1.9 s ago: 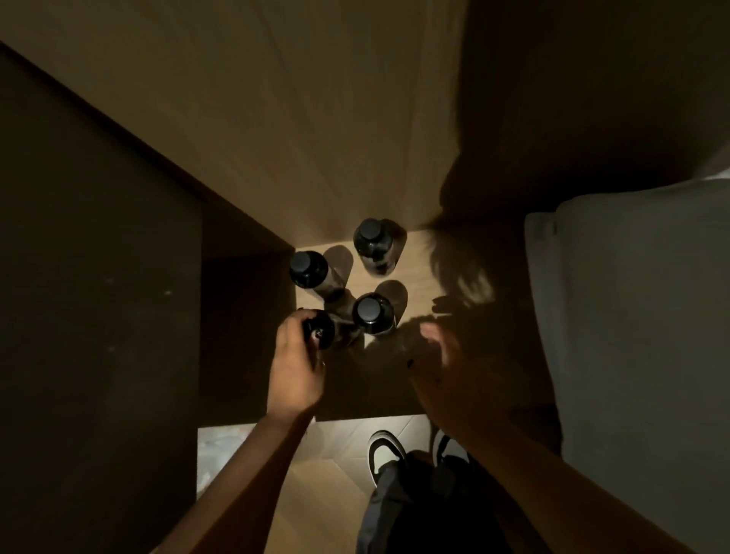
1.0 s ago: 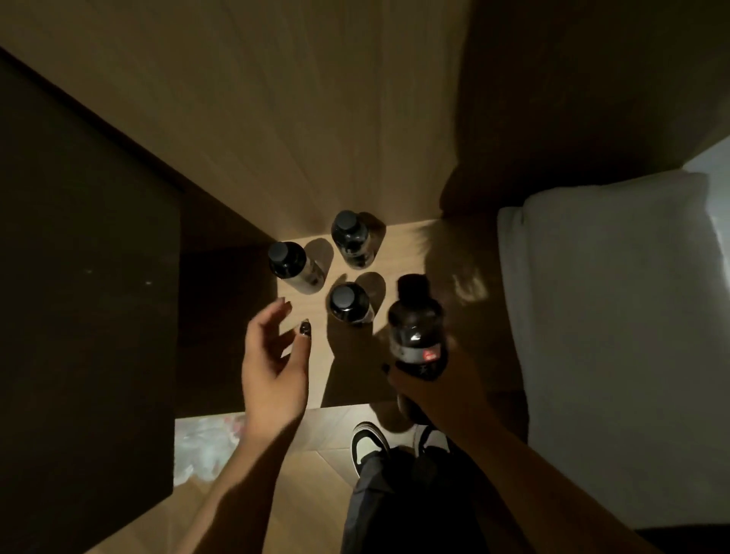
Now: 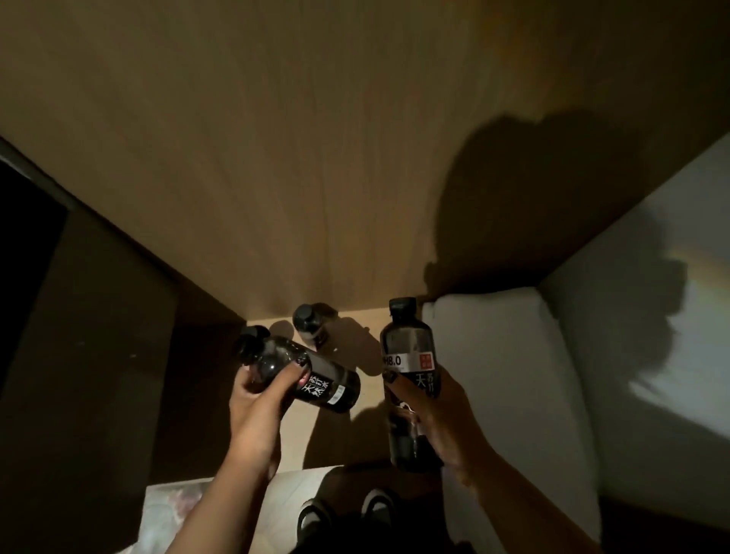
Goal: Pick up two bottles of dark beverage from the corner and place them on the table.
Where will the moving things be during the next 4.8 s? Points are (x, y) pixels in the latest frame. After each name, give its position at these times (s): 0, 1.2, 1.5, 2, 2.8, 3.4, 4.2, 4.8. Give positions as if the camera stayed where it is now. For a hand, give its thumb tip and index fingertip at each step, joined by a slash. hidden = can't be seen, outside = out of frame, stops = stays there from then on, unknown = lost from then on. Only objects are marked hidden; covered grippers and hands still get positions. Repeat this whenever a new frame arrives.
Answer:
dark beverage bottle: (411, 383) hidden hidden hidden hidden hidden outside outside
dark beverage bottle: (303, 372) hidden hidden hidden hidden hidden outside outside

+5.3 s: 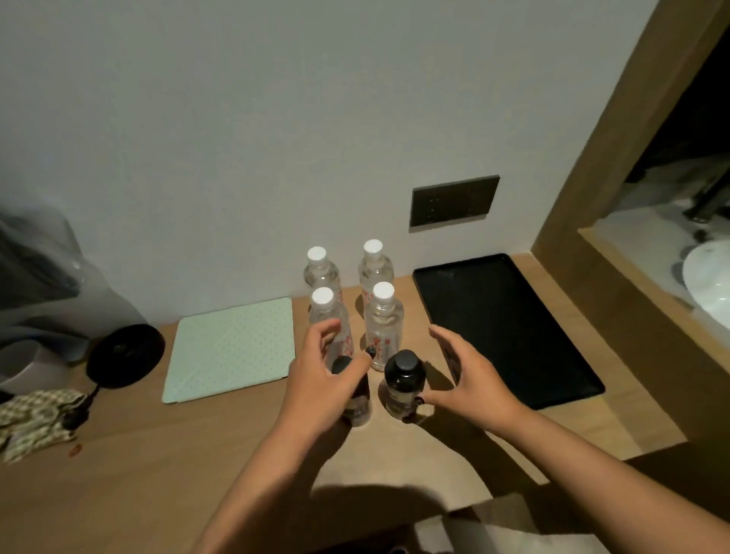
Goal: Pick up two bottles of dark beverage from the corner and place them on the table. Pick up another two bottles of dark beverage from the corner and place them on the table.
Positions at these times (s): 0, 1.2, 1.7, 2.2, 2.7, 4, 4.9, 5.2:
left hand: (370, 355)/(344, 315) outside outside outside outside outside outside outside
right hand: (413, 398)/(428, 323) outside outside outside outside outside outside outside

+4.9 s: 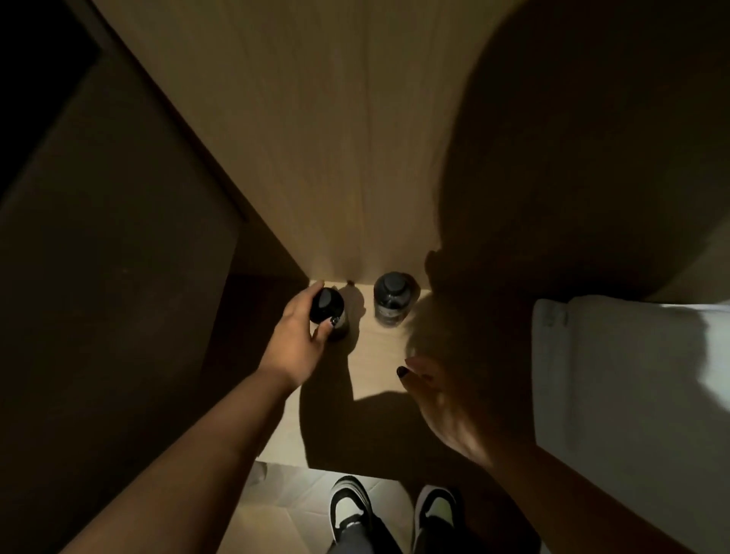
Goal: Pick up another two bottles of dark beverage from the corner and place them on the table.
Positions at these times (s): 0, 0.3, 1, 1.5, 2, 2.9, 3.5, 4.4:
dark beverage bottle: (330, 312) (326, 317) (433, 358) (506, 366) (568, 335) hidden hidden hidden
dark beverage bottle: (392, 298) (392, 298) (392, 298) (391, 292) (404, 279) hidden hidden hidden
left hand: (329, 320)/(320, 278) (318, 318)/(314, 285) (382, 303)/(381, 282) (413, 308)/(388, 284) (426, 277)/(392, 241) unknown
right hand: (394, 371)/(401, 359) (387, 389)/(389, 355) (408, 394)/(420, 346) (472, 388)/(483, 367) (504, 368)/(516, 311) unknown

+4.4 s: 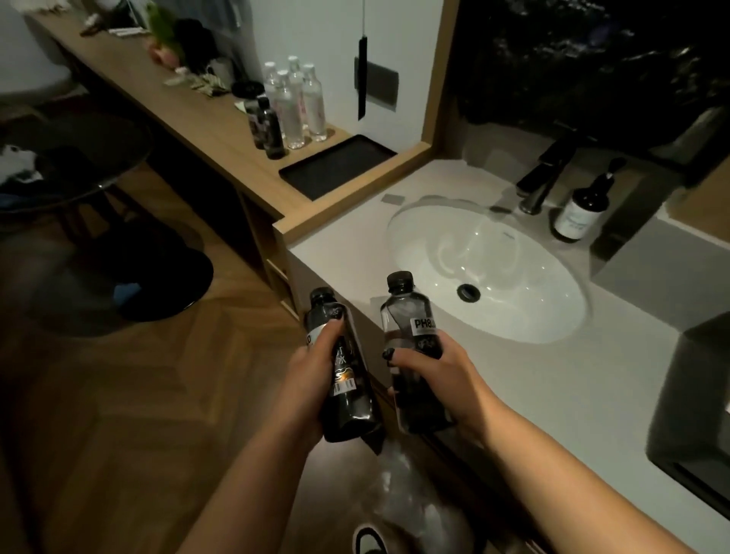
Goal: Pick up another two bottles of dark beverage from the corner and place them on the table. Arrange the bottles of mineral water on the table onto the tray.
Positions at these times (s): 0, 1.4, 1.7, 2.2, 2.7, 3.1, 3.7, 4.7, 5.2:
dark beverage bottle: (414, 354) (230, 113) (239, 114) (242, 128) (246, 128) (246, 128) hidden hidden hidden
dark beverage bottle: (341, 368) (197, 104) (217, 109) (229, 115) (230, 115) (230, 115) hidden hidden hidden
clear water bottle with white cap: (313, 104) (313, 104) (313, 104) (313, 104) (313, 104) (313, 104) (313, 98) (319, 63) (355, 106)
left hand: (348, 320)/(365, 340) (205, 100)/(201, 98) (222, 111)/(222, 102) (226, 123)/(233, 111) (227, 95)/(237, 88) (247, 56)/(251, 47) (307, 72)/(323, 69) (325, 25)/(330, 20) (307, 67)/(317, 61)
right hand: (387, 355)/(394, 340) (216, 107)/(239, 107) (226, 115)/(246, 113) (232, 129)/(251, 127) (241, 124)/(266, 128) (270, 65)/(283, 68) (294, 62)/(302, 62) (312, 67)/(330, 53) (342, 105)/(364, 98)

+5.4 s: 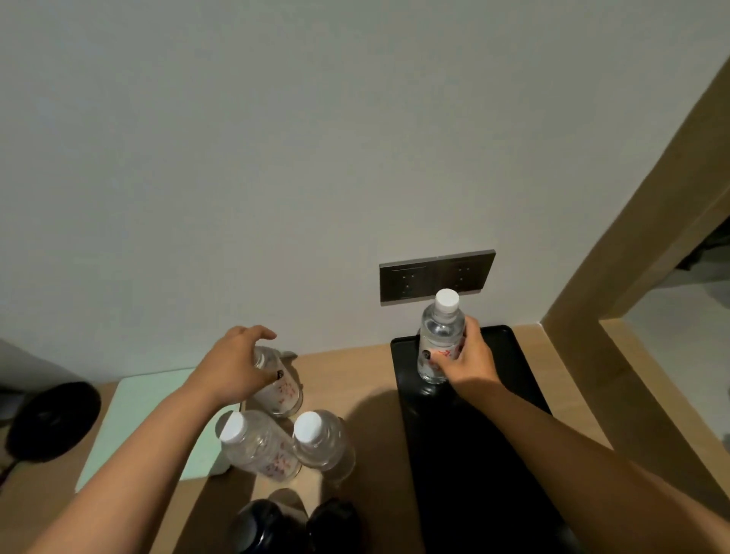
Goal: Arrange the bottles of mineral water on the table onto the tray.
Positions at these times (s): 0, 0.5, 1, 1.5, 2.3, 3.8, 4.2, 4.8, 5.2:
clear water bottle with white cap: (440, 337) (435, 330) (446, 324) (446, 324) (448, 324) (439, 316) stops
clear water bottle with white cap: (274, 382) (271, 380) (338, 337) (472, 359) (496, 318) stops
clear water bottle with white cap: (259, 444) (259, 444) (259, 444) (259, 444) (259, 444) (259, 444) (239, 466) (102, 424) (313, 392)
left hand: (279, 373)/(276, 336) (280, 367)/(273, 350) (356, 330)/(344, 299) (479, 332)/(468, 281) (457, 328)/(458, 278) (283, 402)/(269, 365) (246, 433)/(242, 402) (78, 347)/(104, 331) (289, 300)/(305, 290)
right hand: (428, 357)/(448, 317) (426, 351)/(444, 312) (388, 359)/(410, 306) (447, 387)/(465, 363) (472, 341)/(497, 312) (415, 430)/(454, 368) (299, 449)/(322, 384) (182, 464)/(227, 377) (307, 425)/(360, 344)

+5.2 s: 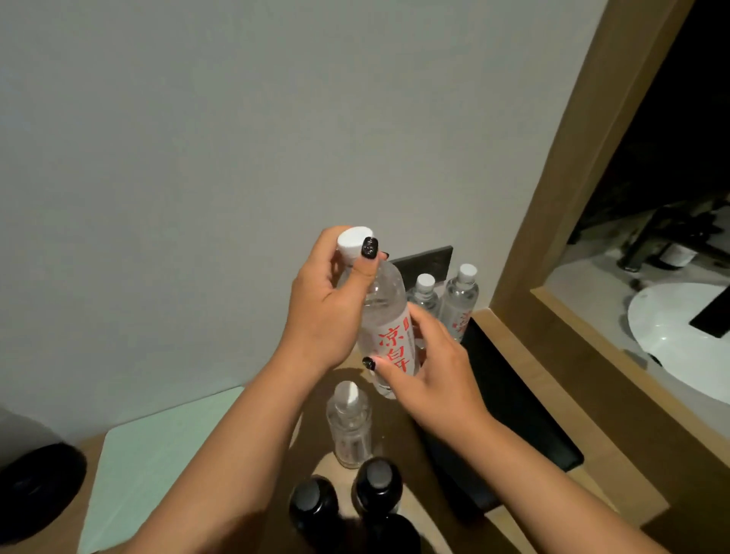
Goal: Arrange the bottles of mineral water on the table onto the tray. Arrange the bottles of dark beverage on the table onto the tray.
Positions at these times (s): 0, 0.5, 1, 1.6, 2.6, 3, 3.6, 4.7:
clear water bottle with white cap: (382, 318) (463, 333) (451, 333) (440, 339) (445, 338) (445, 338) (452, 334) (451, 343)
clear water bottle with white cap: (350, 424) (350, 424) (350, 424) (350, 424) (396, 372) (477, 367) (477, 336) (477, 334)
left hand: (376, 244)/(376, 244) (457, 296)/(461, 285) (447, 317)/(447, 304) (379, 351)/(382, 330) (387, 314)/(385, 321) (458, 313)/(443, 292) (460, 341)/(452, 297) (457, 345)/(448, 295)
right hand: (369, 358)/(392, 299) (449, 364)/(460, 322) (436, 366)/(447, 334) (427, 368)/(442, 337) (392, 399)/(418, 350) (464, 395)/(484, 364) (459, 345)/(476, 331) (470, 381)/(506, 350)

